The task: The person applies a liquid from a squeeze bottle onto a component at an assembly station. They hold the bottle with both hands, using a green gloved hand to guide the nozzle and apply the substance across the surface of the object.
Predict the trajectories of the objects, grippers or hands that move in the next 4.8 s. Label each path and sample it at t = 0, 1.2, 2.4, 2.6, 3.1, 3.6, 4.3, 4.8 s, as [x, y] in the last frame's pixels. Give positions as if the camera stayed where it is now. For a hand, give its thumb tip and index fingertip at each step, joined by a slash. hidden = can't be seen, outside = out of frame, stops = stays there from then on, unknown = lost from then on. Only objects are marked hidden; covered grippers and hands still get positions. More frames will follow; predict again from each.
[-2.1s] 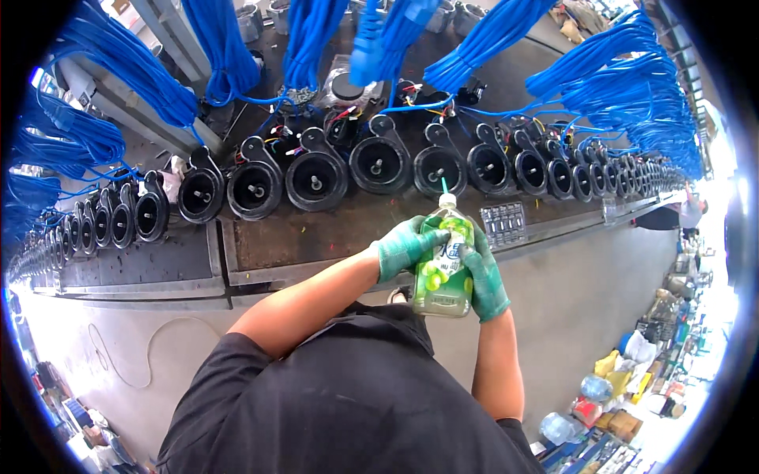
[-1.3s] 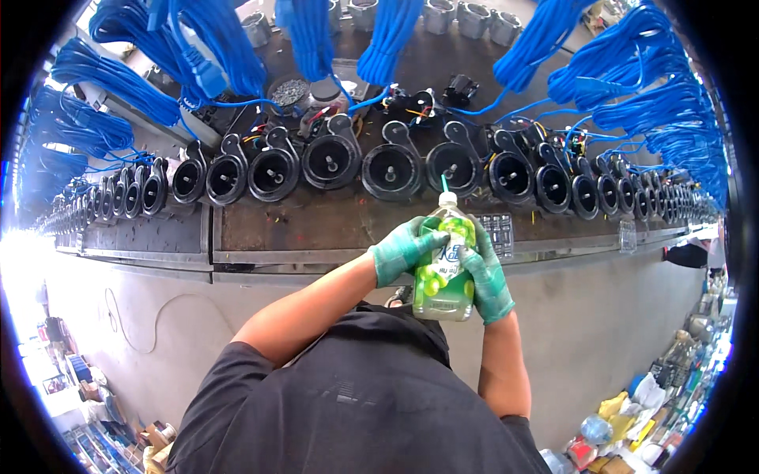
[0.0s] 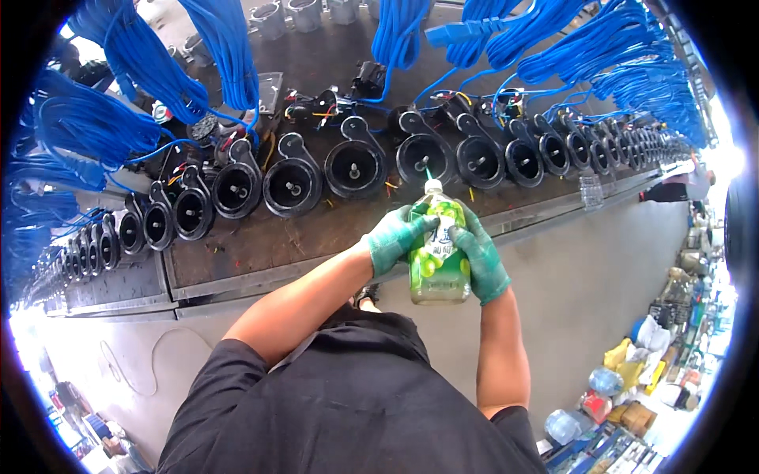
green-labeled plastic squeeze bottle with nozzle: [438, 246] [503, 238] [556, 237] [562, 228] [566, 219] [588, 210] [599, 208] [605, 213]
left hand: [438, 217]/[438, 210] [504, 212]/[498, 205] [561, 215]/[551, 211] [564, 206]/[555, 203] [567, 197]/[556, 191] [589, 190]/[578, 187] [601, 190]/[590, 187] [606, 196]/[595, 194]
right hand: [454, 229]/[453, 204] [516, 220]/[503, 196] [574, 225]/[565, 202] [578, 214]/[570, 195] [578, 204]/[565, 182] [603, 197]/[590, 179] [609, 199]/[602, 179] [618, 203]/[607, 189]

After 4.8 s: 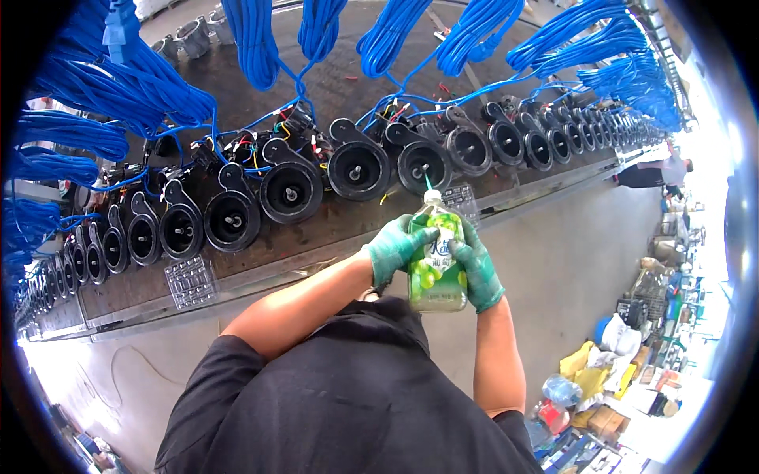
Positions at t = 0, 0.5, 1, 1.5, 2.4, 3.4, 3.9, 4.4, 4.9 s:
green-labeled plastic squeeze bottle with nozzle: [436, 255] [484, 240] [493, 222] [519, 212] [545, 211] [566, 201] [566, 199] [581, 191] [580, 186]
left hand: [438, 229]/[433, 222] [488, 217]/[475, 209] [492, 198]/[484, 190] [519, 189]/[509, 182] [548, 192]/[535, 189] [569, 182]/[559, 179] [568, 181]/[557, 179] [583, 175]/[571, 173] [582, 170]/[570, 167]
right hand: [453, 242]/[449, 214] [498, 227]/[487, 194] [504, 204]/[489, 178] [534, 199]/[524, 174] [559, 199]/[548, 179] [578, 189]/[566, 171] [577, 187]/[563, 170] [594, 182]/[584, 167] [591, 175]/[577, 161]

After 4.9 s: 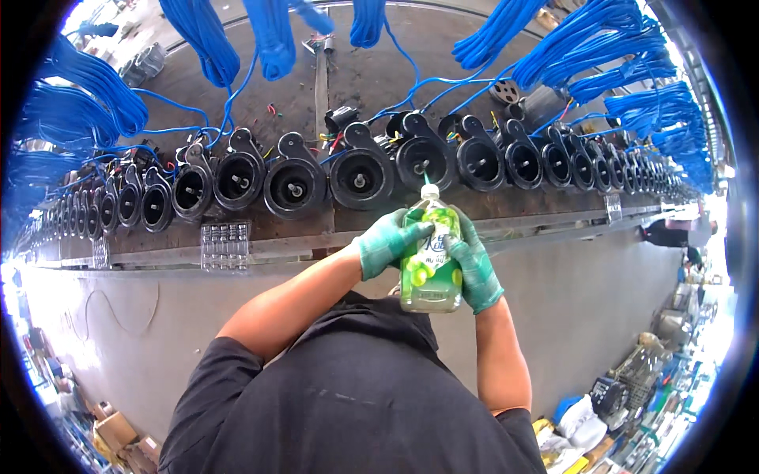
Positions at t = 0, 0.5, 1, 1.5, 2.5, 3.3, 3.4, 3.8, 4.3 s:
green-labeled plastic squeeze bottle with nozzle: [432, 254] [491, 251] [493, 246] [525, 238] [557, 234] [583, 231] [584, 232] [587, 229] [598, 235]
left hand: [432, 226]/[435, 217] [496, 225]/[489, 218] [496, 220]/[489, 210] [530, 213]/[524, 207] [562, 212]/[555, 210] [589, 212]/[578, 207] [589, 211]/[578, 209] [593, 208]/[583, 206] [602, 219]/[591, 215]
right hand: [449, 238]/[448, 208] [510, 236]/[503, 206] [509, 230]/[500, 201] [543, 224]/[533, 201] [574, 222]/[567, 201] [596, 219]/[587, 198] [600, 220]/[589, 199] [600, 216]/[587, 198] [614, 227]/[606, 210]

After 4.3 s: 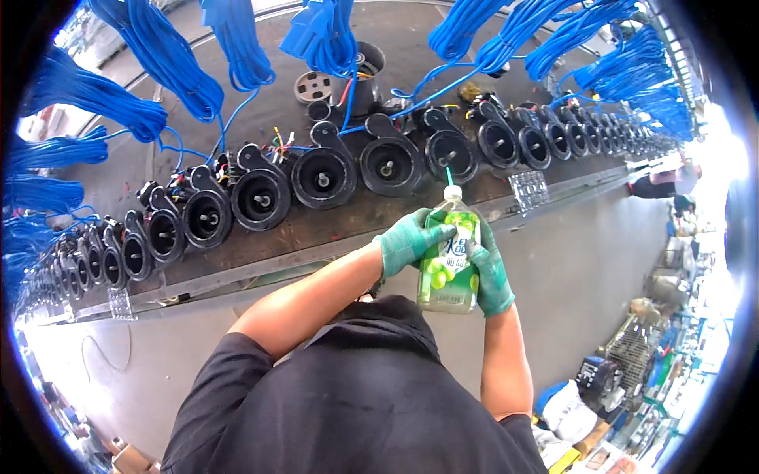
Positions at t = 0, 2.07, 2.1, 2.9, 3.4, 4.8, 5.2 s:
green-labeled plastic squeeze bottle with nozzle: [451, 254] [516, 217] [519, 218] [547, 216] [564, 211] [576, 198] [586, 193]
left hand: [453, 229]/[449, 220] [519, 200]/[497, 187] [520, 201]/[498, 187] [549, 197]/[535, 193] [562, 195]/[549, 192] [579, 179]/[568, 175] [590, 175]/[579, 172]
right hand: [469, 242]/[469, 210] [534, 209]/[518, 171] [535, 209]/[519, 172] [561, 203]/[550, 183] [576, 200]/[560, 178] [585, 186]/[570, 165] [597, 181]/[583, 165]

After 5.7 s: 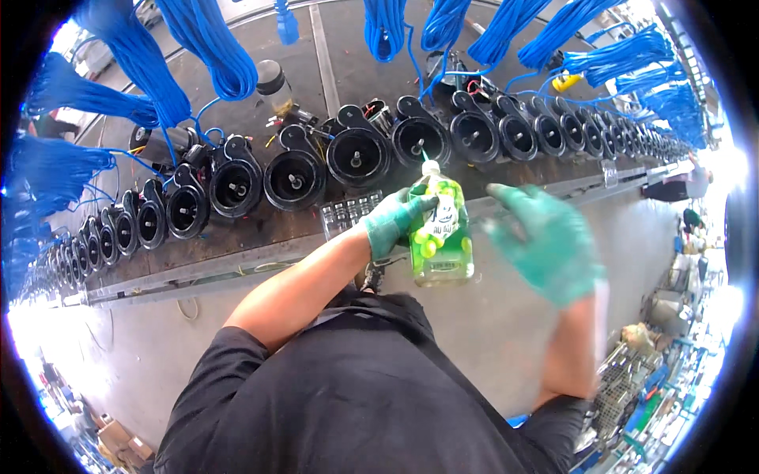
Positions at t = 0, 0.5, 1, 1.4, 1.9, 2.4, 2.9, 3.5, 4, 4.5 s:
green-labeled plastic squeeze bottle with nozzle: [439, 228] [441, 231] [432, 224] [484, 220] [501, 213] [530, 212] [533, 211] [567, 198] [570, 196] [585, 190]
left hand: [439, 200]/[444, 191] [436, 202]/[441, 195] [427, 196]/[427, 188] [481, 194]/[471, 180] [498, 186]/[489, 175] [531, 189]/[515, 184] [534, 189]/[520, 185] [570, 176]/[557, 174] [570, 175]/[559, 169] [588, 170]/[577, 168]
right hand: [493, 226]/[504, 189] [563, 350]/[565, 317] [503, 283]/[501, 232] [502, 224]/[498, 176] [517, 213]/[508, 169] [548, 216]/[544, 176] [550, 210]/[550, 176] [584, 196]/[574, 168] [585, 195]/[574, 164] [598, 189]/[591, 164]

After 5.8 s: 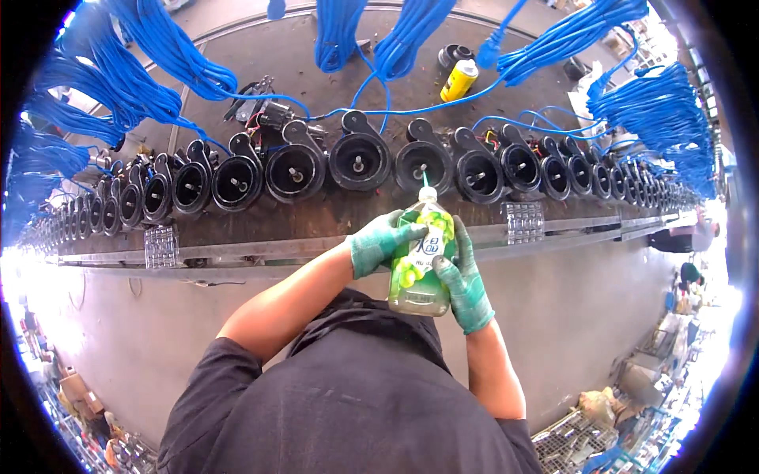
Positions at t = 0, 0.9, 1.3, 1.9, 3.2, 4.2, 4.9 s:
green-labeled plastic squeeze bottle with nozzle: [422, 256] [453, 253] [452, 255] [478, 259] [520, 240] [553, 244] [567, 243]
left hand: [428, 227]/[433, 217] [447, 226]/[443, 217] [445, 229]/[442, 219] [479, 234]/[468, 224] [526, 216]/[517, 208] [559, 222]/[555, 219] [574, 223]/[559, 214]
right hand: [438, 258]/[458, 216] [468, 254]/[469, 207] [467, 256]/[469, 207] [497, 265]/[501, 216] [540, 239]/[539, 209] [571, 244]/[571, 219] [582, 244]/[577, 214]

